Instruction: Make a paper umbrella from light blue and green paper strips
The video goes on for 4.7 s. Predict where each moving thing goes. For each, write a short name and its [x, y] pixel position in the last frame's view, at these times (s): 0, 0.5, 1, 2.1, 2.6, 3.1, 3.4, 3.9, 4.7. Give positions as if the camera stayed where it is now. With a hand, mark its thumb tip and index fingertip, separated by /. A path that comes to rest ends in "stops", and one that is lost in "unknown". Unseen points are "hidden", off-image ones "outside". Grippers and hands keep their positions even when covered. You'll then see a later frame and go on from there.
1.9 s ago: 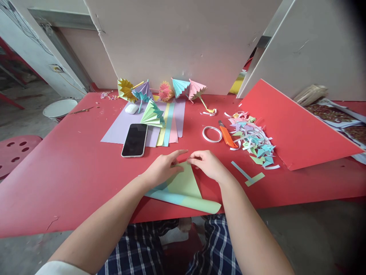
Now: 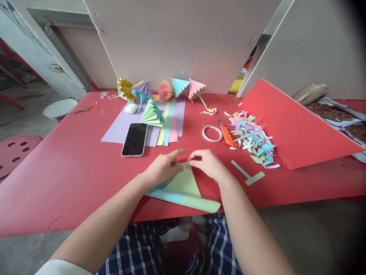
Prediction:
left hand: [183, 167]/[187, 152] [183, 167]/[187, 153] [183, 167]/[187, 152] [183, 167]/[187, 152] [182, 167]/[187, 152] [184, 168]/[188, 152] [183, 166]/[189, 154] [179, 160]/[185, 147] [180, 161]/[186, 149]
right hand: [188, 162]/[188, 164] [185, 166]/[188, 163] [189, 160]/[189, 164] [188, 162]/[188, 164] [185, 163]/[188, 165] [184, 165]/[187, 166] [181, 168]/[185, 169] [185, 160]/[184, 164] [185, 163]/[184, 166]

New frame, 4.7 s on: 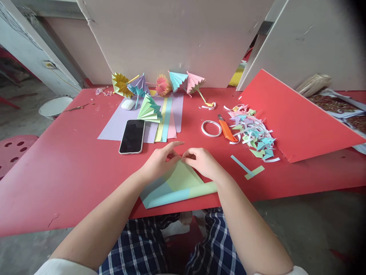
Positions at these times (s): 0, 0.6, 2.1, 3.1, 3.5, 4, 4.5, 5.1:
light blue and green paper sheet: [176, 183] [176, 184] [178, 182] [184, 189] stops
left hand: [178, 157]/[184, 145] [180, 160]/[185, 146] [179, 162]/[186, 147] [189, 176]/[187, 167] stops
right hand: [183, 159]/[182, 161] [181, 161]/[183, 162] [188, 155]/[187, 161] [196, 161]/[188, 154] [196, 160]/[187, 155] [196, 161]/[188, 154] stops

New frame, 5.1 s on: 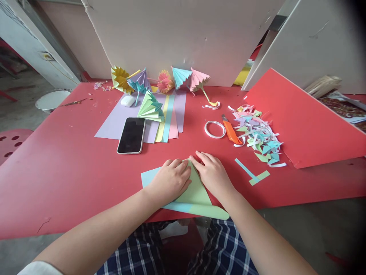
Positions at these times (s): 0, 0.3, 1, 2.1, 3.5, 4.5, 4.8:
light blue and green paper sheet: [186, 196] [186, 196] [186, 196] [185, 198] [188, 207] stops
left hand: [190, 180]/[191, 170] [190, 180]/[191, 170] [190, 179]/[189, 171] [191, 184]/[187, 174] [195, 190]/[191, 174] [192, 196]/[189, 179] [190, 190]/[190, 179]
right hand: [201, 165]/[190, 157] [201, 166]/[190, 159] [201, 166]/[189, 161] [200, 168]/[189, 162] [196, 177]/[187, 166] [194, 172]/[187, 169] [190, 169]/[190, 175]

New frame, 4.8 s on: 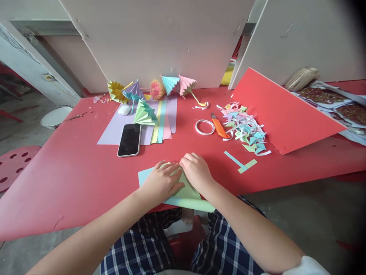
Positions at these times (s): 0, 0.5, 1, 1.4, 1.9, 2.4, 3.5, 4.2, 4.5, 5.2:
light blue and green paper sheet: [183, 194] [176, 181] [176, 184] [178, 187] [180, 189] [180, 191] [182, 189] [183, 191] stops
left hand: [183, 181]/[183, 172] [177, 161]/[176, 165] [177, 166]/[179, 167] [177, 171]/[180, 169] [178, 175]/[180, 173] [179, 179]/[179, 175] [179, 178]/[181, 177] [179, 182]/[181, 178] [178, 182]/[177, 179] [181, 185]/[177, 180]
right hand: [183, 163]/[184, 169] [182, 161]/[181, 164] [181, 166]/[184, 165] [183, 170]/[181, 168] [184, 175]/[185, 171] [182, 178]/[180, 175] [184, 178]/[184, 173] [184, 180]/[184, 175] [185, 179]/[187, 175] [186, 182]/[186, 178]

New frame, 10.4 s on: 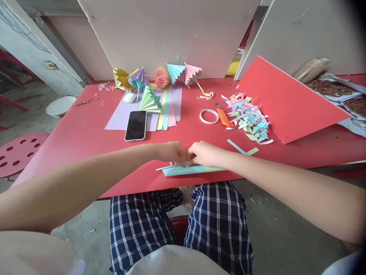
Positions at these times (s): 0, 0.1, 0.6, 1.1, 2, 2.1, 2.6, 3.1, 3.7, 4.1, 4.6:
right hand: [190, 165]/[191, 164] [190, 164]/[192, 165] [193, 161]/[193, 163] [192, 159]/[194, 162] [196, 159]/[195, 162] [196, 160]/[195, 161] [195, 159]/[198, 164] stops

